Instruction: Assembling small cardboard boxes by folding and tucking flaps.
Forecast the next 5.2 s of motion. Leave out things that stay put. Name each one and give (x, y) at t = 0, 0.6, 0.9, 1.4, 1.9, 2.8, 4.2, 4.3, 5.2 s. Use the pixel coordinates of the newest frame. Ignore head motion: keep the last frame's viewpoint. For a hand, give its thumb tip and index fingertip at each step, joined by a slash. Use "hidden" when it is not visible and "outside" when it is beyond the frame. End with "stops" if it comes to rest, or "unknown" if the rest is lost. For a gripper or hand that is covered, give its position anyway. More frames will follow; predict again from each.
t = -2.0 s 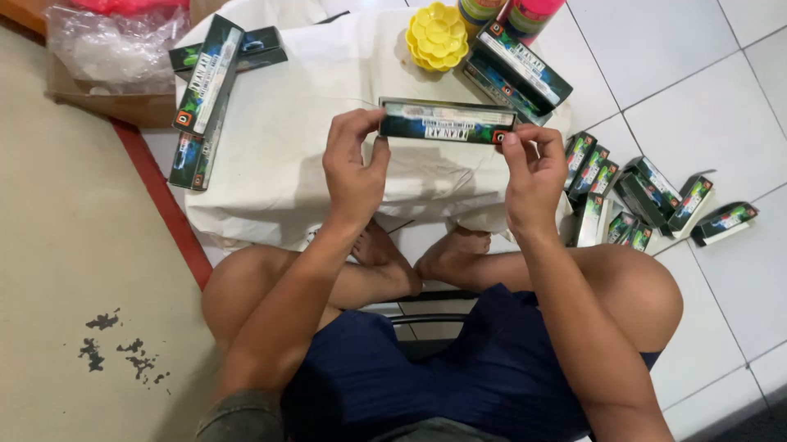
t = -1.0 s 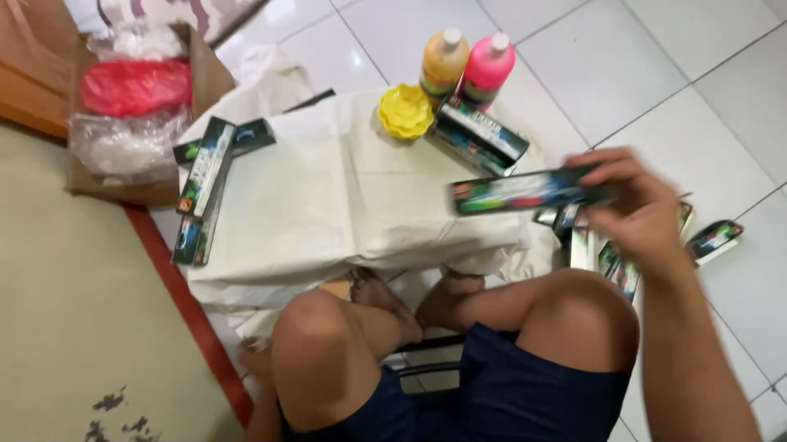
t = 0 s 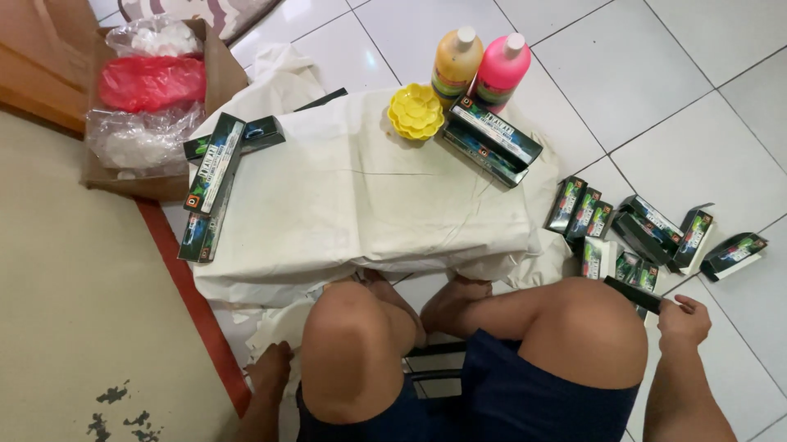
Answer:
assembled dark green printed box: (636, 295) (649, 315) (666, 340) (666, 340) hidden hidden hidden hidden hidden
flat dark green box blank with white inside: (283, 331) (240, 206) (404, 147) (403, 198) (394, 196) (394, 199) (411, 193) stops
left hand: (278, 362)/(286, 360) (246, 248)/(247, 213) (401, 170)/(394, 144) (420, 208)/(416, 194) (408, 206)/(400, 199) (385, 187)/(373, 188) (408, 235)/(412, 227) (406, 228)/(402, 225) (413, 255)/(421, 219)
right hand: (668, 303)/(676, 299) (560, 179)/(558, 153) (454, 197)/(448, 166) (414, 237)/(423, 227) (428, 220)/(432, 209) (446, 217)/(453, 189) (437, 237)/(432, 229) (436, 230)/(429, 221) (446, 220)/(485, 186)

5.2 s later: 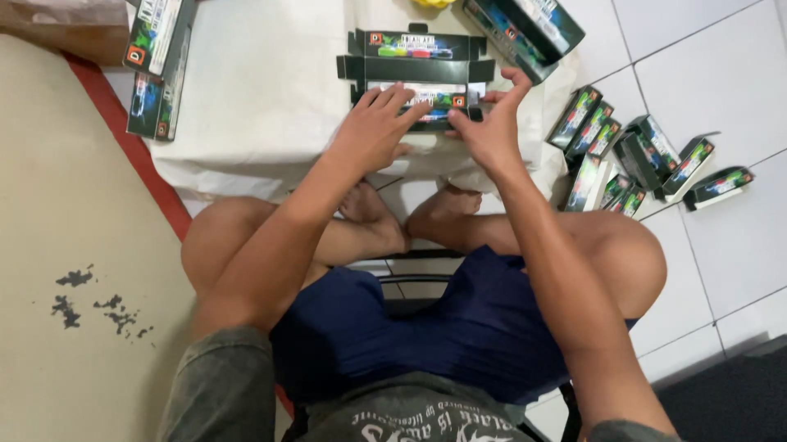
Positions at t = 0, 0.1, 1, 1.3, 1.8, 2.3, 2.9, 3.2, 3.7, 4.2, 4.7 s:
left hand: (411, 152)/(425, 109) (408, 146)/(414, 115) (409, 133)/(416, 116) (407, 131)/(422, 116) (398, 124)/(422, 106) (406, 117)/(403, 116) (413, 124)/(414, 122) (414, 156)/(419, 130) (411, 144)/(422, 119) (420, 150)/(422, 123) (418, 142)/(422, 126)
right hand: (453, 113)/(506, 74) (443, 127)/(473, 74) (432, 139)/(434, 114) (431, 132)/(437, 114) (437, 119)/(442, 105) (439, 123)/(446, 118) (437, 122)/(440, 119) (428, 155)/(432, 127) (423, 145)/(431, 112) (418, 147)/(428, 120) (418, 146)/(427, 122)

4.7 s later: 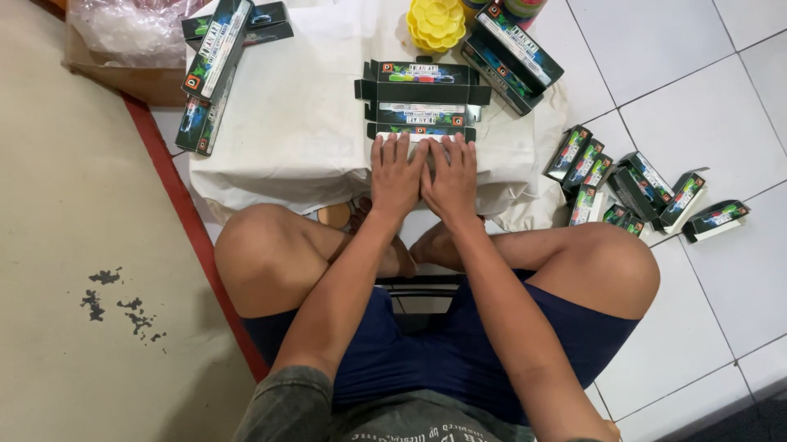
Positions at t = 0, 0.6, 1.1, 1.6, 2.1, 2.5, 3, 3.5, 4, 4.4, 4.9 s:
left hand: (422, 156)/(425, 141) (419, 152)/(422, 143) (420, 152)/(422, 144) (414, 156)/(412, 140) (411, 161)/(413, 142) (411, 170)/(416, 144) (391, 171)/(397, 141) (397, 178)/(390, 141) (414, 180)/(393, 150) (414, 175)/(413, 150) (427, 186)/(424, 150)
right hand: (422, 161)/(430, 139) (420, 154)/(429, 139) (421, 153)/(429, 139) (423, 160)/(438, 142) (421, 160)/(427, 143) (421, 163)/(426, 145) (423, 160)/(434, 142) (423, 158)/(446, 143) (434, 146)/(450, 145) (433, 147)/(452, 145) (443, 147)/(451, 147)

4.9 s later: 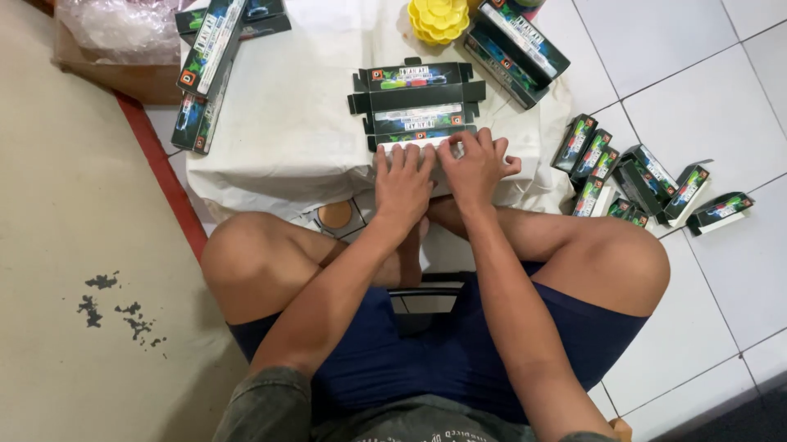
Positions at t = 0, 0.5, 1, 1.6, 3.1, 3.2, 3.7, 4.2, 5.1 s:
flat dark green box blank with white inside: (417, 106) (417, 106) (415, 105) (417, 103) (422, 114) (422, 114) (425, 114) (416, 125) (402, 132)
left hand: (430, 186)/(428, 149) (433, 180)/(431, 151) (423, 175)/(423, 150) (422, 171)/(422, 148) (397, 133)/(391, 121) (397, 134)/(391, 125) (396, 130)/(390, 115) (423, 172)/(413, 151) (415, 176)/(421, 134)
right hand: (446, 145)/(455, 146) (455, 144)/(461, 140) (463, 141)/(466, 137) (442, 145)/(459, 132) (458, 144)/(462, 128) (457, 142)/(464, 129) (457, 137)/(468, 118) (432, 152)/(433, 144) (430, 146)/(430, 126)

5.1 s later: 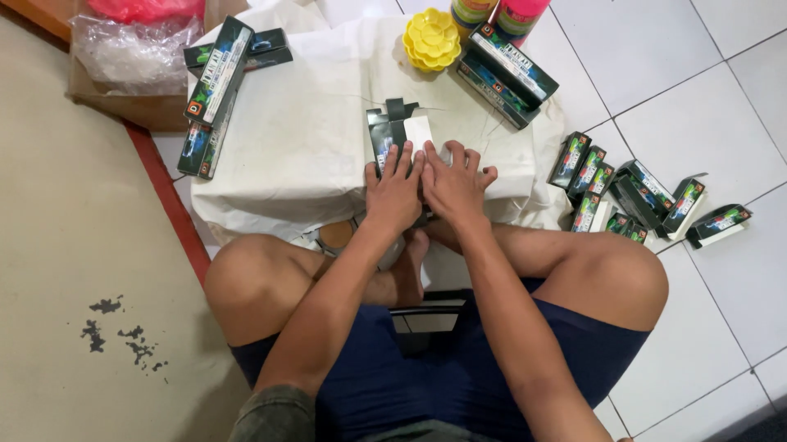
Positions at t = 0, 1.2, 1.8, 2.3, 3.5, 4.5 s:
left hand: (414, 196)/(419, 155) (431, 186)/(419, 150) (432, 178)/(417, 144) (432, 177)/(417, 144) (429, 163)/(414, 133) (425, 165)/(413, 135)
right hand: (428, 167)/(427, 148) (437, 136)/(425, 114) (441, 150)/(424, 129) (442, 197)/(439, 175) (445, 184)/(439, 171) (414, 116)/(416, 106)

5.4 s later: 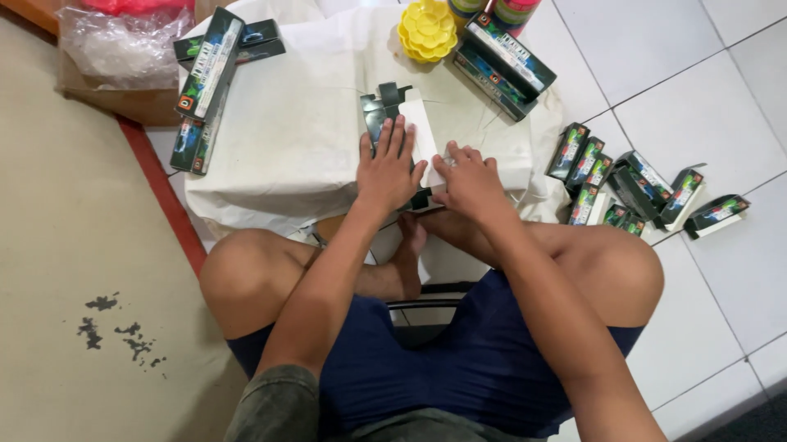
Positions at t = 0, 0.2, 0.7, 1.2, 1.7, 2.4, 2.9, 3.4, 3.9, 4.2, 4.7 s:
flat dark green box blank with white inside: (403, 147) (404, 148) (410, 160) (414, 164) (414, 165) (428, 173) (428, 179) (425, 175) stops
left hand: (428, 162)/(412, 129) (428, 163)/(409, 133) (409, 165)/(408, 138) (415, 164)/(405, 141) (405, 151)/(405, 135) (412, 157)/(411, 153) (399, 151)/(397, 156) (425, 177)/(428, 160) (425, 175)/(430, 156) (417, 177)/(422, 161) (416, 178)/(425, 161)
right hand: (433, 198)/(434, 162) (429, 195)/(435, 160) (455, 175)/(447, 155) (452, 161)/(451, 147) (456, 151)/(468, 148) (469, 147)/(462, 150) (456, 166)/(459, 167) (447, 158)/(447, 160) (442, 180)/(439, 162) (438, 183)/(439, 161) (436, 187)/(438, 163)

